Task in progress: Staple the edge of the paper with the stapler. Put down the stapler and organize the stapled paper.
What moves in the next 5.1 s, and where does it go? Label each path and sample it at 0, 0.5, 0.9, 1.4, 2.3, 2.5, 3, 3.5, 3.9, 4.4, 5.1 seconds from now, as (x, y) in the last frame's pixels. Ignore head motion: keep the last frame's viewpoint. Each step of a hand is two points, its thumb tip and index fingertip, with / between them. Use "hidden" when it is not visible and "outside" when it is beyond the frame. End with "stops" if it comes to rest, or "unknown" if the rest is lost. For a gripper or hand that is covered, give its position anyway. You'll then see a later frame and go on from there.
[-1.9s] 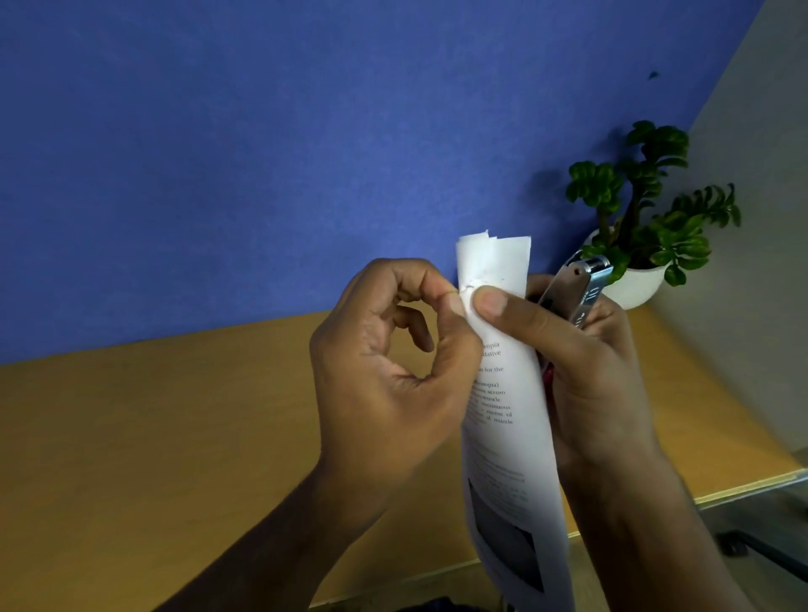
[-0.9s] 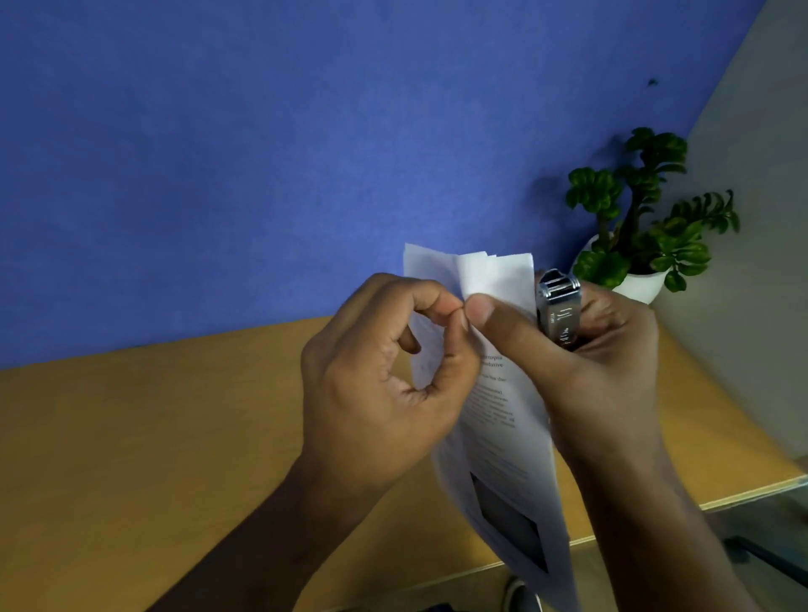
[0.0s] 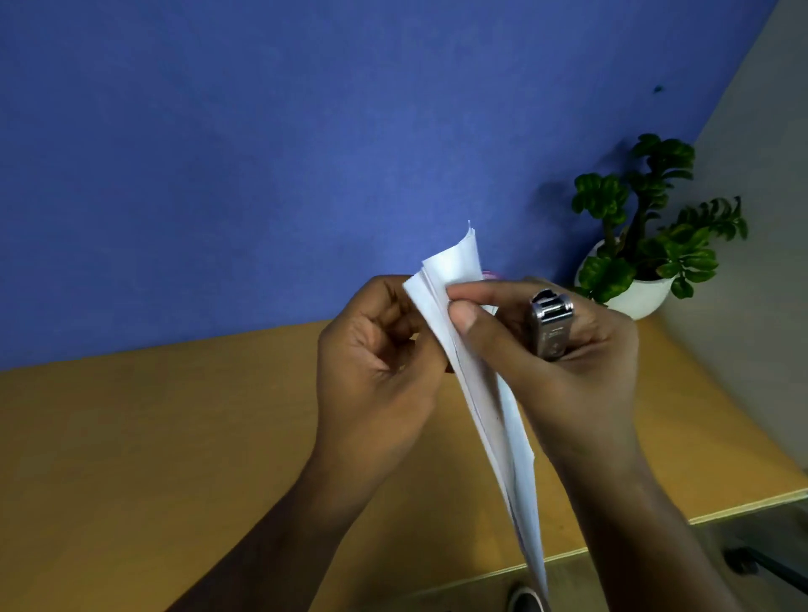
stack of printed paper sheets: (492, 397) (451, 404) (451, 407) (440, 407) (410, 383) (394, 375) (417, 354) (408, 348) (414, 330) (400, 345) (397, 367)
pink and silver stapler: (550, 326) (517, 341) (504, 348) (454, 345) (502, 296) (514, 290) (507, 271) (501, 269) (493, 318) (476, 313) (481, 356)
left hand: (448, 313)/(456, 296) (430, 290)/(447, 310) (420, 302)/(439, 298) (419, 298)/(413, 329) (371, 312)/(352, 360) (367, 321)/(353, 365) (389, 323)/(391, 342) (396, 327)/(394, 335) (366, 292)/(376, 298) (368, 322)/(358, 314) (368, 356)/(353, 337)
right hand: (462, 311)/(466, 293) (460, 323)/(463, 290) (465, 329)/(462, 297) (440, 321)/(448, 306) (475, 295)/(477, 308) (494, 291)/(498, 301) (492, 277)/(505, 281) (490, 277)/(502, 281) (509, 302)/(463, 314) (440, 334)/(442, 325) (443, 363)/(447, 352)

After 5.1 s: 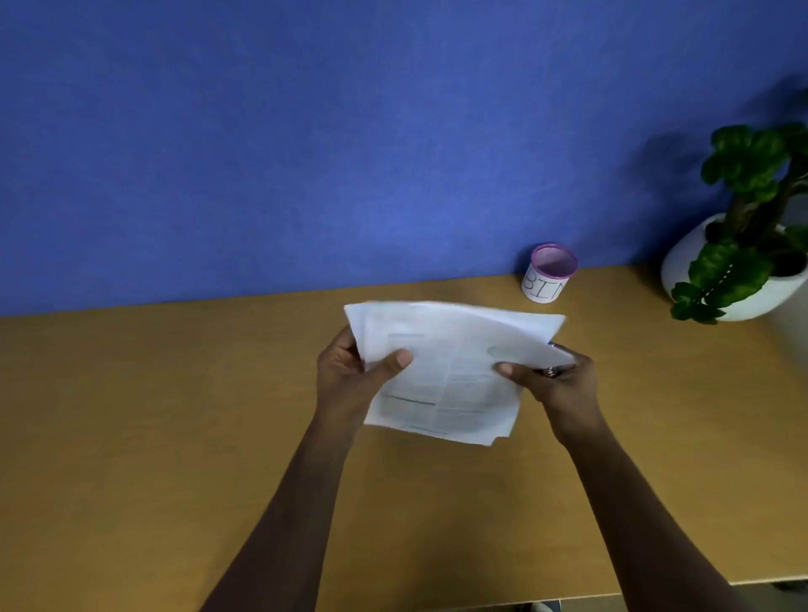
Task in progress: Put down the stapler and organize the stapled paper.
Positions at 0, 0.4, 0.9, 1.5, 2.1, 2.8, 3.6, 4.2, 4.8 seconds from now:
stack of printed paper sheets: (444, 372) (432, 355) (439, 408) (451, 415) (442, 385) (444, 382) (447, 382) (444, 405) (441, 418)
pink and silver stapler: (553, 370) (531, 360) (538, 379) (543, 367) (545, 383) (536, 390) (536, 386) (592, 366) (542, 348)
left hand: (410, 357)/(393, 331) (406, 370)/(397, 342) (380, 359)/(395, 358) (389, 363)/(411, 363) (415, 396)/(402, 351) (414, 386)/(399, 352) (377, 328)/(381, 332) (387, 323)/(377, 350) (393, 331)/(393, 351)
right hand: (501, 372)/(509, 359) (496, 370)/(505, 374) (508, 376)/(504, 372) (514, 358)/(507, 363) (480, 399)/(488, 361) (479, 403)/(487, 380) (495, 402)/(504, 392) (590, 345)/(554, 338) (554, 334)/(535, 346)

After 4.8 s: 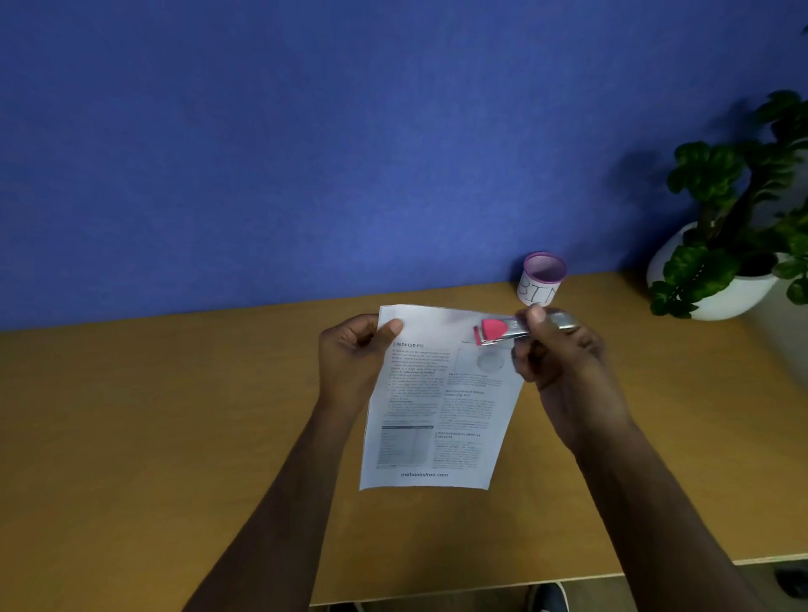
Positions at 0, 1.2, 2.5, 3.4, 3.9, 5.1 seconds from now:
stack of printed paper sheets: (441, 397) (437, 406) (436, 413) (446, 428) stops
pink and silver stapler: (524, 327) (473, 332) (445, 299) stops
left hand: (398, 323)/(397, 339) (406, 326)/(404, 333) (414, 329)/(420, 331) (420, 329)/(413, 320) (437, 339)/(419, 307) (438, 339)/(433, 325)
right hand: (533, 314)/(518, 325) (483, 283)/(438, 312) (419, 321)/(430, 300) (420, 327)/(423, 319) (424, 328)/(423, 325) (424, 327)/(425, 328)

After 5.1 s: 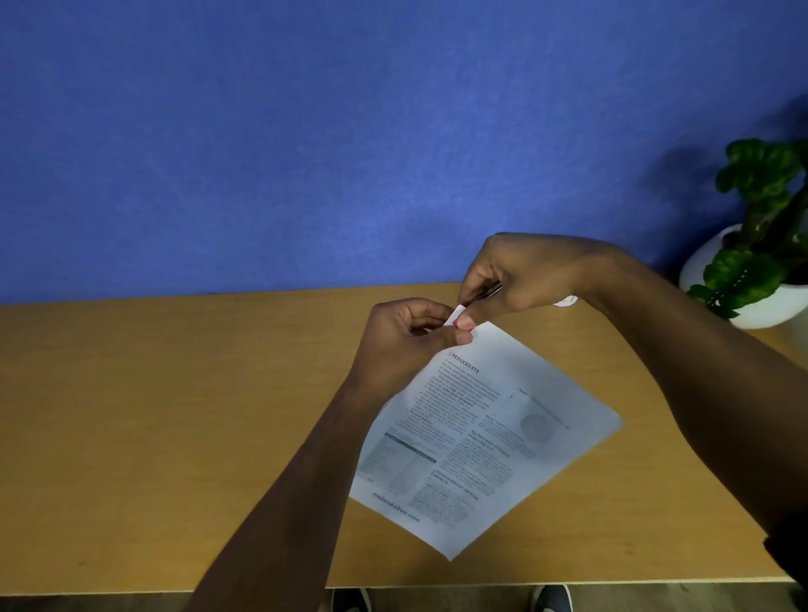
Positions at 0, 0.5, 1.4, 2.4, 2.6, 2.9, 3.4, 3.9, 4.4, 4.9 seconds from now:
stack of printed paper sheets: (477, 427) (474, 426) (458, 373) (392, 418) (405, 408) (417, 403) (436, 412) stops
pink and silver stapler: (481, 298) (474, 290) (587, 374) (466, 383) (475, 379) (485, 386) (499, 394) (510, 387) (551, 385) (557, 401)
left hand: (469, 333)/(465, 319) (462, 322)/(455, 304) (419, 300)/(419, 305) (345, 422)/(345, 418) (359, 410)/(359, 408) (374, 409)/(375, 411) (379, 421)/(390, 418) (387, 422)/(377, 411) (386, 436)/(382, 429) (394, 442)/(385, 406)
right hand: (455, 320)/(456, 321) (452, 310)/(453, 310) (558, 364)/(548, 378) (444, 392)/(446, 393) (454, 384)/(455, 387) (469, 398)/(474, 407) (485, 405)/(492, 410) (501, 389)/(514, 397) (548, 382)/(564, 394) (479, 429)/(479, 398)

